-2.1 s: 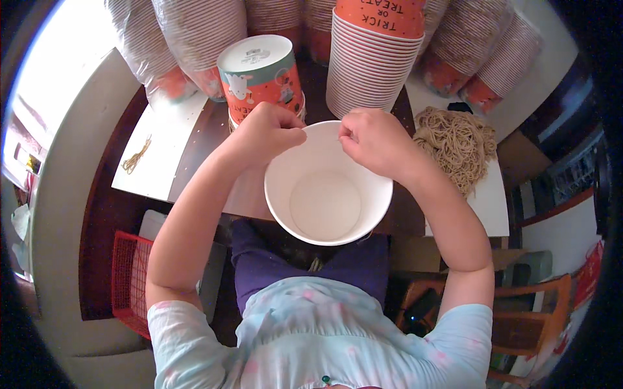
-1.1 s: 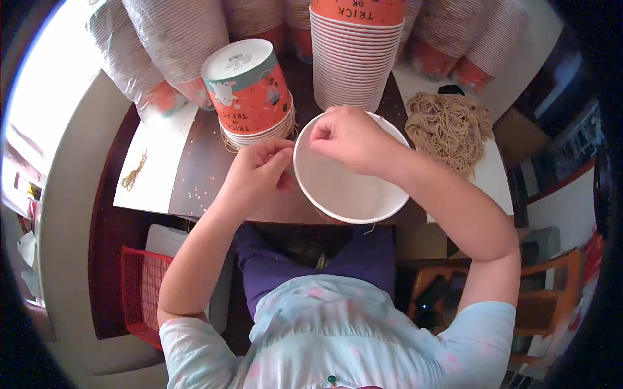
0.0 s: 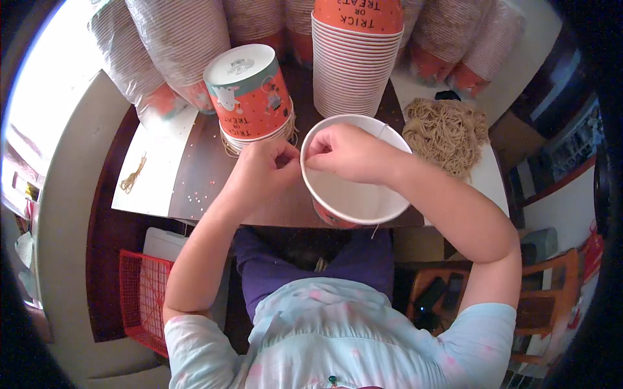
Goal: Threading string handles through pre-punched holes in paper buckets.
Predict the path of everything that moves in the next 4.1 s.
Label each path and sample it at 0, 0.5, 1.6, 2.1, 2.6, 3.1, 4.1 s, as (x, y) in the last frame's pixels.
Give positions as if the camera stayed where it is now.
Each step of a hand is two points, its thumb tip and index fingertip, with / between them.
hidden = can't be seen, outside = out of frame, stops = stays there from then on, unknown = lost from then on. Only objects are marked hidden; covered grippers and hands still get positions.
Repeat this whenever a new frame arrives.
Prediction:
orange paper bucket with white interior: (355, 177) (326, 150) (305, 152) (295, 154) (293, 151) (274, 148) (272, 145)
tan twine string: (376, 230) (335, 176) (289, 195) (287, 196) (279, 198) (272, 200) (272, 199)
left hand: (295, 163)/(295, 163) (270, 194)/(274, 195) (287, 211)/(281, 199) (279, 213)/(276, 214) (279, 206)/(257, 200) (271, 206)/(253, 199) (272, 202)/(252, 197)
right hand: (312, 163)/(312, 159) (344, 188)/(349, 171) (297, 208)/(304, 203) (304, 204)/(303, 204) (294, 209)/(292, 202) (284, 198)/(274, 198) (285, 194)/(277, 193)

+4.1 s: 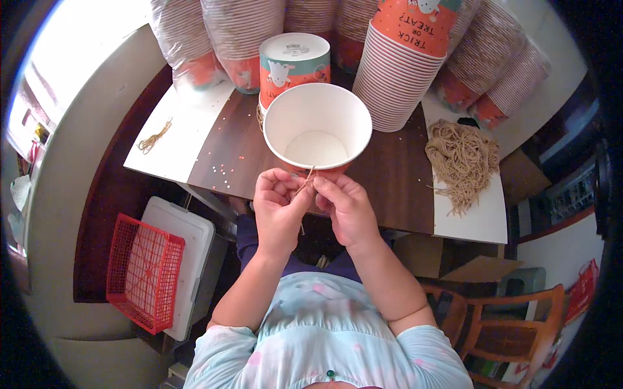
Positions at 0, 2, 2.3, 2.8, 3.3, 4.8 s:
orange paper bucket with white interior: (317, 130) (311, 137) (336, 143) (363, 148) stops
tan twine string: (308, 181) (339, 211) (317, 201) (335, 192) (355, 182) hidden
left hand: (308, 183)/(288, 175) (336, 255)/(334, 254) (257, 233)/(258, 231) (343, 170)/(338, 187) (330, 198)/(340, 213) (331, 185)/(332, 171)
right hand: (321, 178)/(313, 176) (337, 177)/(336, 170) (377, 177)/(377, 173) (362, 200)/(355, 131) (376, 158)/(373, 158) (368, 181)/(370, 171)

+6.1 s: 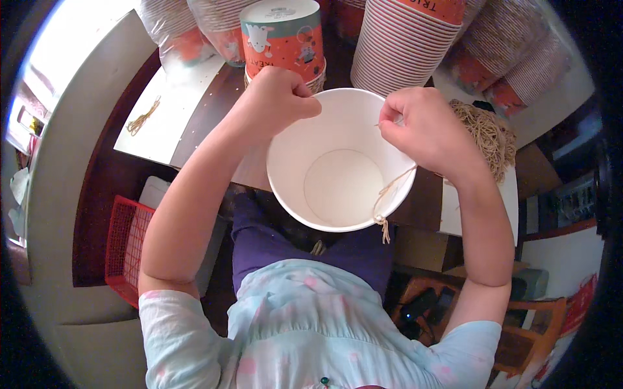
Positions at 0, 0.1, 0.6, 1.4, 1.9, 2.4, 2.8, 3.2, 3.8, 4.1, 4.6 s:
orange paper bucket with white interior: (341, 160) (342, 162) (345, 165) (374, 176) (375, 175) (377, 165) (369, 143) (359, 135) (364, 150) (359, 152) (352, 156)
tan twine string: (391, 187) (392, 187) (399, 188) (326, 144) (451, 177) (450, 166) (337, 171) (395, 101) (402, 119) (396, 122) (374, 160)
left hand: (312, 109)/(302, 110) (316, 112)/(304, 109) (309, 116)/(299, 115) (300, 135)/(311, 138) (306, 147)/(315, 145) (310, 161)/(307, 159) (285, 173)/(294, 177) (318, 180)/(328, 174) (310, 190)/(311, 185) (304, 189)/(305, 184) (298, 218)/(301, 207)
right hand: (388, 124)/(389, 124) (390, 124)/(390, 123) (385, 125)/(387, 125) (339, 145)/(332, 143) (333, 147)/(330, 145) (337, 167)/(333, 144) (376, 211)/(376, 177) (352, 203)/(354, 190) (338, 194)/(333, 179) (327, 190)/(320, 178) (335, 235)/(339, 235)

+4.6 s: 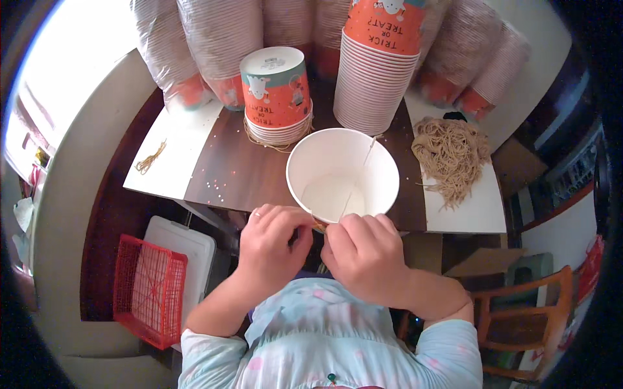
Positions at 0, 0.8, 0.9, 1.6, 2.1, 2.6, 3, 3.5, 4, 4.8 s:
orange paper bucket with white interior: (342, 177) (334, 179) (332, 178) (322, 174) (298, 167) (298, 167) (297, 164) (295, 162) (291, 159) (282, 161)
tan twine string: (358, 177) (351, 169) (350, 168) (322, 223) (299, 215) (295, 182) (294, 179) (297, 206) (292, 182) (286, 179)
left hand: (307, 229)/(308, 220) (304, 234)/(302, 227) (303, 234)/(302, 224) (316, 236)/(310, 231) (301, 230)/(292, 225) (294, 227)/(285, 222) (296, 225)/(285, 218) (296, 225)/(284, 216) (295, 222)/(284, 211) (284, 225)/(271, 218)
right hand: (337, 238)/(340, 237) (324, 237)/(318, 225) (321, 234)/(318, 221) (330, 236)/(329, 226) (316, 232)/(315, 216) (316, 222)/(320, 212) (312, 217)/(317, 212) (307, 213)/(311, 208) (303, 217)/(300, 201) (293, 220)/(284, 217)

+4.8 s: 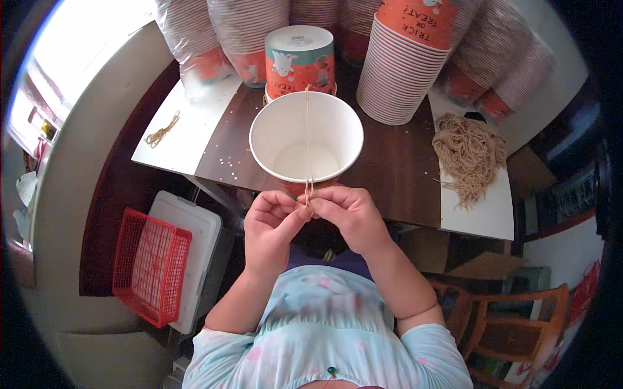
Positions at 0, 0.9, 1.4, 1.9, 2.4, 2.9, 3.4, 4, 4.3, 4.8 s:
orange paper bucket with white interior: (307, 141) (308, 139) (308, 140) (307, 139) (306, 141) (312, 144) (315, 144) (317, 142) (314, 147) (315, 155)
tan twine string: (309, 160) (306, 161) (310, 161) (310, 160) (310, 159) (317, 148) (311, 167) (299, 141) (303, 148) (303, 140)
left hand: (302, 209)/(289, 200) (300, 204)/(286, 197) (298, 208)/(292, 201) (301, 208)/(301, 200) (300, 206)/(302, 202) (309, 203)/(312, 200) (317, 196)/(317, 191) (314, 193)/(314, 188) (315, 202)/(332, 192) (320, 187)/(328, 169)
right hand: (312, 204)/(303, 200) (306, 203)/(302, 194) (319, 193)/(305, 192) (316, 198)/(305, 194) (320, 187)/(311, 193) (340, 189)/(346, 191) (354, 184)/(355, 190) (354, 186)/(364, 180) (337, 212)/(347, 187) (328, 210)/(338, 204)

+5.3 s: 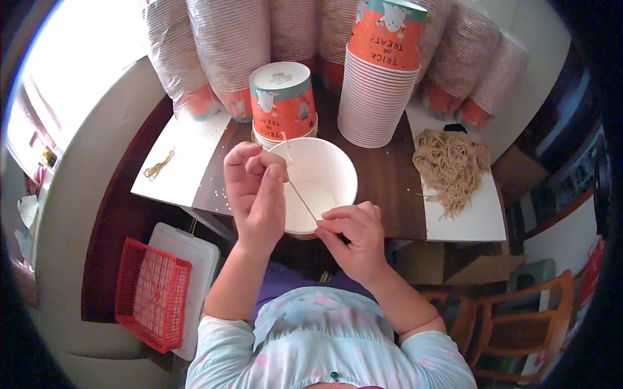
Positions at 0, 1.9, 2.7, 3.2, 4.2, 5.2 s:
orange paper bucket with white interior: (310, 186) (287, 100) (279, 98) stops
tan twine string: (298, 193) (294, 162) stops
orange paper bucket with white interior: (387, 34) (387, 34) (378, 35) (378, 74) (374, 157) (374, 157)
left hand: (279, 170)/(263, 148) (314, 255)/(329, 236) (392, 336)/(444, 285) (387, 339)/(463, 308) (455, 327)/(521, 306) (347, 210)/(349, 210)
right hand: (322, 228)/(325, 224) (286, 100)/(303, 74) (383, 4)/outside (539, 24)/(537, 20) (423, 194)/(427, 188) (439, 200)/(440, 187)

